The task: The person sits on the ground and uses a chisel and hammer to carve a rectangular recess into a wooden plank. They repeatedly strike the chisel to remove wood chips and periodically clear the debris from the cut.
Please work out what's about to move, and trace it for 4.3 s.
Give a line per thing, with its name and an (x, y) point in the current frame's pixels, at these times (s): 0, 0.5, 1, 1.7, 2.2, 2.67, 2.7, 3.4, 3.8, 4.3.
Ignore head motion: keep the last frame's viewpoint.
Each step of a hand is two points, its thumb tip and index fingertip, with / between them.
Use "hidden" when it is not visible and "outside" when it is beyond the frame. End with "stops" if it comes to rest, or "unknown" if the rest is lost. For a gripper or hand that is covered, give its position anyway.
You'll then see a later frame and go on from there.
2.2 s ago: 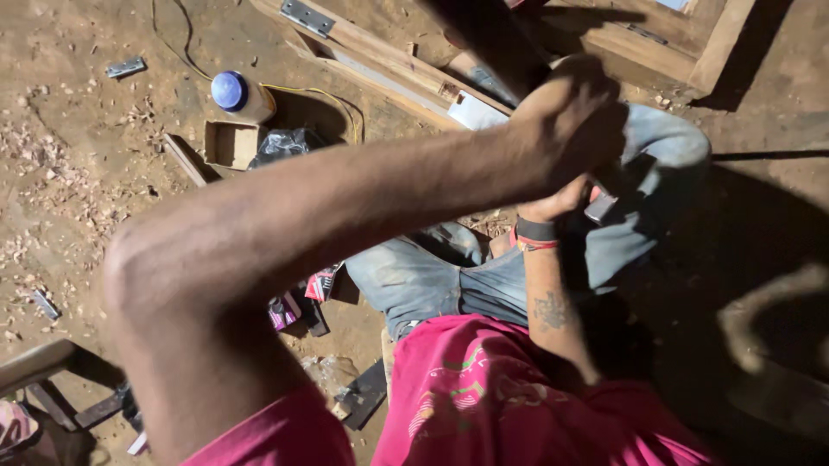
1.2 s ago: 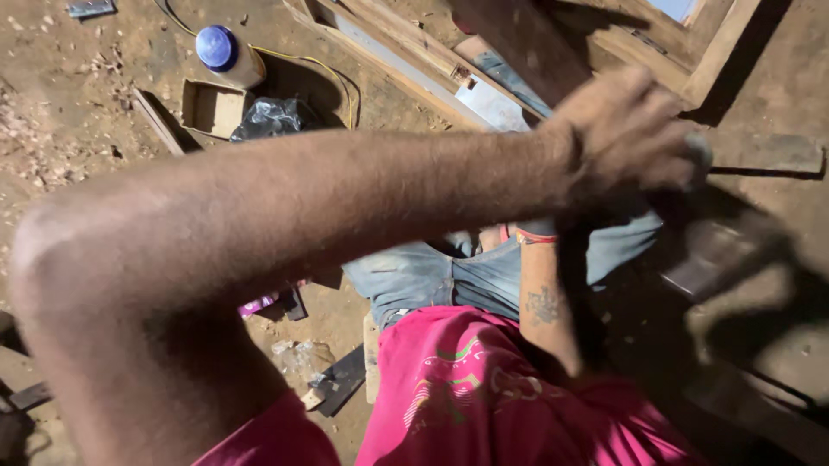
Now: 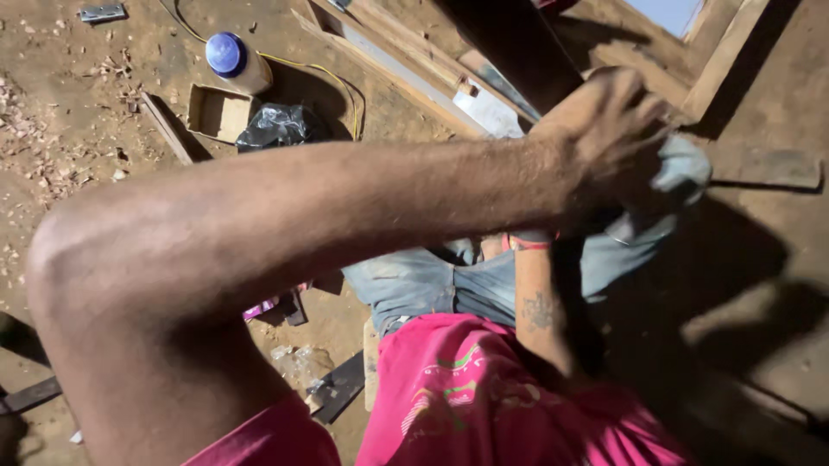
wooden-handled hammer: (557, 91) (524, 89) (510, 86) (445, 85) (342, 170) (362, 232) (362, 232) (367, 233) (255, 151) (278, 105)
wide chisel with orange handle: hidden hidden (586, 191) (590, 106) (593, 20) (571, 79) (577, 76) (554, 64) (470, 28) (537, 1)
left hand: (604, 194)/(631, 154) (601, 187)/(594, 147) (572, 177)/(606, 152) (528, 152)/(583, 122) (344, 188)/(330, 179) (370, 250)/(364, 239) (370, 249)/(364, 239) (375, 248)/(365, 238) (298, 174)/(286, 161) (288, 140)/(261, 132)
right hand: (585, 150)/(577, 154) (576, 148)/(569, 151) (571, 135)/(566, 137) (546, 119)/(545, 120) outside (602, 56)/(598, 65) (606, 53)/(602, 63) (573, 30)/(577, 35) (425, 9)/(441, 4) outside

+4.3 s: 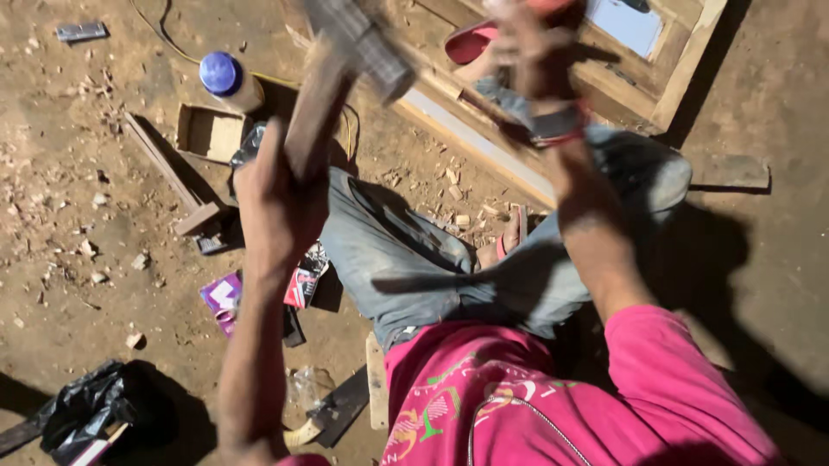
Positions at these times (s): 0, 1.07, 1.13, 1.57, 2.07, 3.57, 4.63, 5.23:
wooden-handled hammer: (311, 129) (355, 252) (355, 251) (353, 249) (367, 199) (219, 150) (246, 92) (231, 86)
wide chisel with orange handle: (534, 32) (541, 75) (539, 75) (531, 82) (533, 109) hidden hidden hidden
left hand: (319, 161)/(296, 155) (372, 249)/(362, 250) (372, 249)/(363, 250) (372, 248)/(364, 252) (387, 220)/(363, 212) (268, 177)/(258, 169) (266, 109)/(246, 65) (265, 104)/(255, 66)
right hand: (506, 29)/(507, 26) (549, 58)/(552, 56) (538, 58)/(548, 49) (537, 50)/(520, 49) (496, 94)/(519, 83) (368, 50)/(375, 41) (378, 57)/(385, 55) (385, 57)/(392, 58)

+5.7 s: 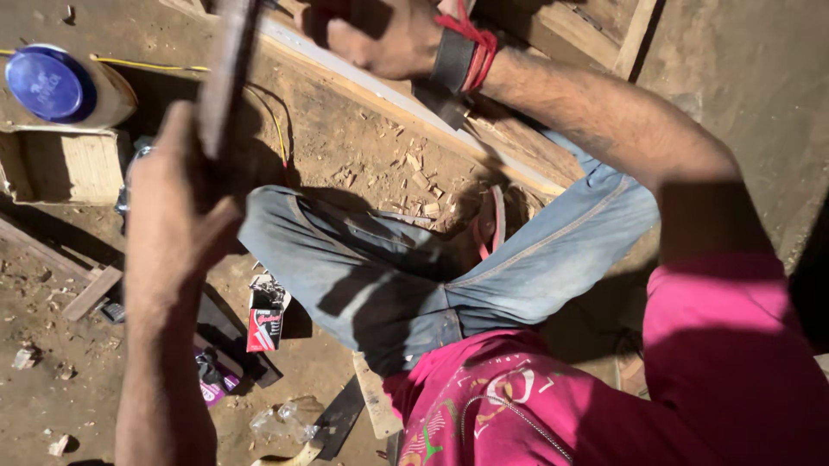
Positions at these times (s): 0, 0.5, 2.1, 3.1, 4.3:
wooden-handled hammer: (218, 123) (169, 126) (239, 132) (270, 141) (296, 155)
wide chisel with orange handle: (317, 16) (315, 15) hidden (359, 39) (377, 49)
left hand: (232, 146)/(217, 130) (206, 173)/(197, 127) (244, 187)/(235, 142) (254, 184)/(245, 163) (287, 192)/(268, 172)

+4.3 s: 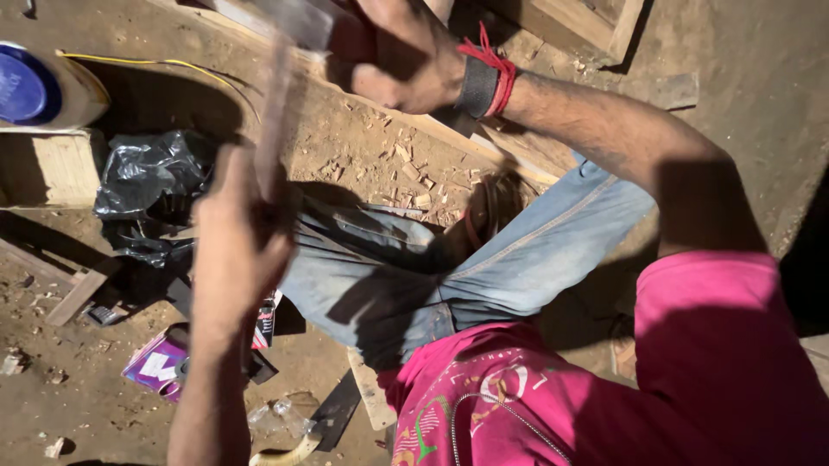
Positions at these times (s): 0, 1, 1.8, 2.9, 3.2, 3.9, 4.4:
wooden-handled hammer: (269, 155) (302, 263) (316, 252) (313, 247) (345, 251) (372, 260) (384, 252)
wide chisel with orange handle: (352, 41) (559, 57) hidden (569, 142) (562, 148) (613, 121) (384, 227)
left hand: (263, 194)/(241, 174) (323, 272)/(300, 261) (338, 260)/(311, 267) (334, 253)/(308, 260) (375, 279)/(345, 255) (382, 225)/(356, 214) (388, 255)/(379, 220)
right hand: (350, 64)/(341, 35) (520, 77)/(528, 60) unknown

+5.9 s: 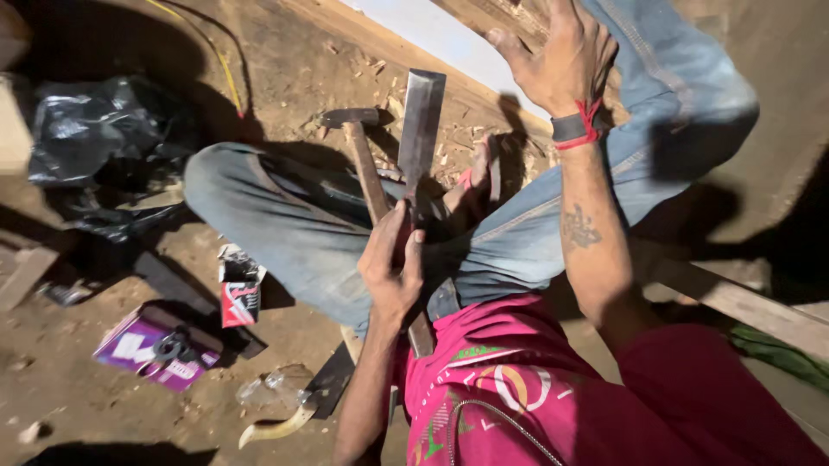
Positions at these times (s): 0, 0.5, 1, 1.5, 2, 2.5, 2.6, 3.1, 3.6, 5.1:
wide chisel with orange handle: (411, 192) (416, 174) (438, 149) (437, 147) (441, 143) (444, 139) (431, 131) (449, 138) (467, 140) (417, 123)
wooden framed panel with metal hinge: (434, 26) (458, 45) outside outside outside outside outside outside outside outside
left hand: (415, 231)/(400, 205) (421, 219)/(406, 189) (432, 202)/(427, 168) (426, 206)/(427, 162) (430, 201)/(432, 161) (438, 195)/(437, 158) (421, 192)/(422, 154) (450, 190)/(442, 161) (479, 181)/(466, 158) (410, 179)/(396, 143)
right hand: (496, 44)/outside (518, 48)/(563, 8) (494, 70)/(524, 0) (468, 66)/(516, 10) (470, 60)/(518, 11) (468, 61)/(513, 17) (467, 60)/(511, 18) (471, 52)/(507, 15) (472, 48)/(507, 10) (496, 22)/outside

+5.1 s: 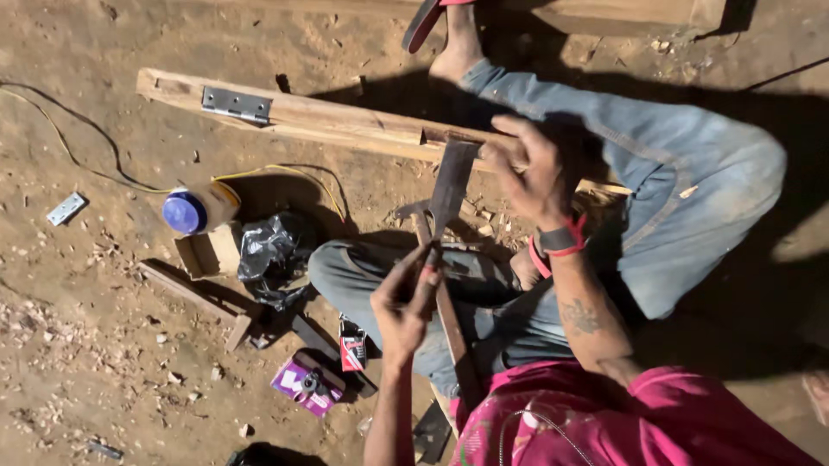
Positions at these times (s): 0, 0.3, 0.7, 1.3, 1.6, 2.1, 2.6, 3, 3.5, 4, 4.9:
wide chisel with orange handle: (438, 233) (395, 268) (426, 256) (445, 240) (426, 236) (442, 230) (418, 227) (435, 228) (419, 226) (412, 252) (426, 240)
left hand: (434, 277)/(424, 249) (406, 306)/(392, 281) (430, 299)/(416, 270) (447, 284)/(438, 261) (438, 273)/(429, 252) (432, 266)/(421, 245) (431, 265)/(421, 243) (435, 267)/(422, 246) (424, 263)/(415, 242) (413, 296)/(400, 269) (426, 282)/(418, 258)
right hand: (483, 153)/(498, 121) (457, 153)/(461, 123) (531, 110)/(614, 45) (441, 176)/(488, 123) (437, 172)/(486, 128) (438, 162)/(487, 124) (437, 159)/(482, 128) (439, 155)/(484, 127) (438, 158)/(484, 127) (444, 144)/(445, 119) (445, 184)/(492, 117)

